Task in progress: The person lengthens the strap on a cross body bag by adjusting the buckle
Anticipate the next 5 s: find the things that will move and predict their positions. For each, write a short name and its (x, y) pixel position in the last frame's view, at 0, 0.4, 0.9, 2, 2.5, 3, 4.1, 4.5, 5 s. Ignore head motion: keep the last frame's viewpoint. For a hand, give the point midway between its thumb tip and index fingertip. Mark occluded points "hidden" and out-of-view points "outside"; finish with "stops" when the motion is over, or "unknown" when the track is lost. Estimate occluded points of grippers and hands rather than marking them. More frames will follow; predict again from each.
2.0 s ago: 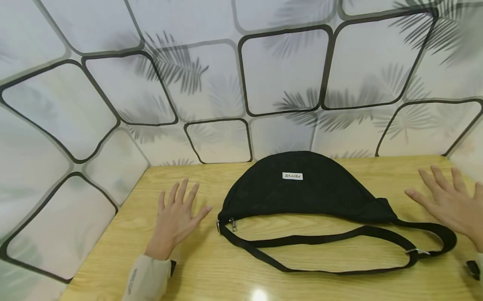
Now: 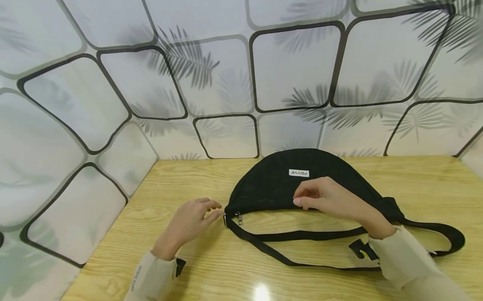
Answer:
black cross body bag with buckle strap: (308, 175) (308, 175) (308, 175) (306, 189) stops
left hand: (223, 210) (224, 213) (228, 214) (232, 216) (232, 212) (235, 213) (241, 212) (240, 211) (243, 215)
right hand: (294, 202) (292, 192) (268, 204) (251, 221) (245, 215) (247, 215) (244, 212) (251, 219) (246, 216)

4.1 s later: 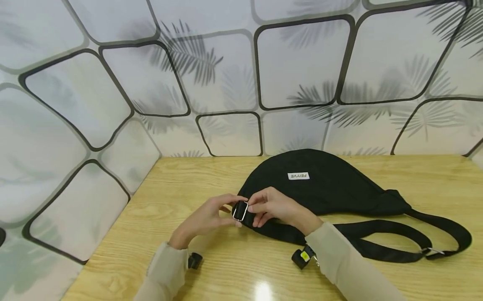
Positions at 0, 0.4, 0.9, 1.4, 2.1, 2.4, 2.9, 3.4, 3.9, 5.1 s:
right hand: (247, 212) (254, 219) (249, 216) (258, 218) (264, 219) (261, 217) (253, 210) (255, 211) (246, 208) (254, 208)

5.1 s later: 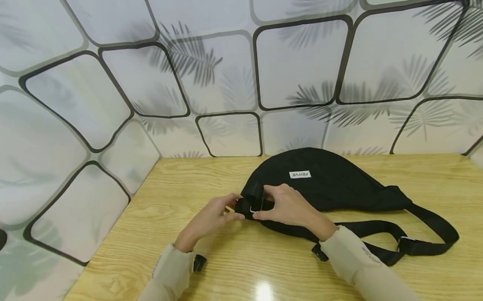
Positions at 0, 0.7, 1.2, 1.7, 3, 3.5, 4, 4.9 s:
left hand: (245, 207) (242, 206) (240, 206) (237, 206) (292, 211) (291, 210) (294, 205) (292, 201)
right hand: (255, 208) (276, 211) (288, 208) (295, 212) (292, 210) (305, 213) stops

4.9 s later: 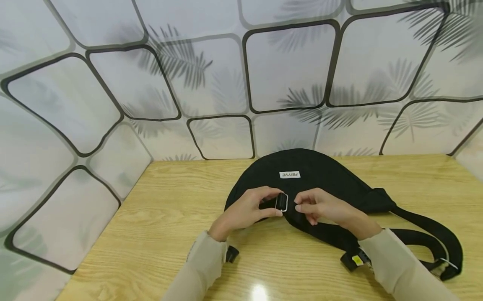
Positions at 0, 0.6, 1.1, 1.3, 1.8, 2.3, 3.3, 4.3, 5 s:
left hand: (284, 203) (282, 203) (288, 208) (284, 203) (283, 215) (281, 214) (282, 210) (280, 208) (274, 209)
right hand: (295, 211) (297, 214) (294, 211) (298, 215) (294, 210) (296, 211) (280, 209) (290, 209) (299, 210)

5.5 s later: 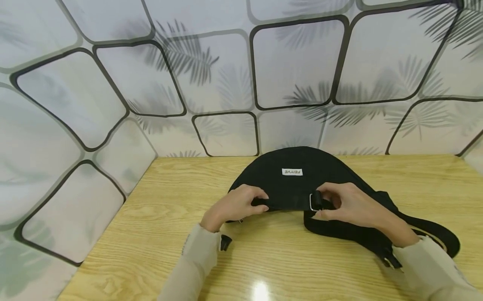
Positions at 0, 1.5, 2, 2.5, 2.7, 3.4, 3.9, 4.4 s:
left hand: (268, 203) (311, 205) (312, 207) (317, 206) (319, 204) (321, 204) (321, 203) (317, 199)
right hand: (315, 205) (317, 206) (323, 208) (331, 207) (330, 205) (325, 203) (324, 201) (326, 204)

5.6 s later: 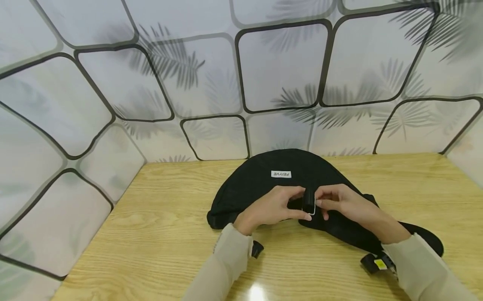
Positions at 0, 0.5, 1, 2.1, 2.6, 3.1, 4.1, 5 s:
left hand: (312, 208) (307, 205) (309, 210) (304, 207) (304, 207) (300, 205) (290, 202) (302, 200)
right hand: (314, 204) (318, 207) (317, 207) (306, 203) (303, 204) (314, 206) (343, 201) (338, 206)

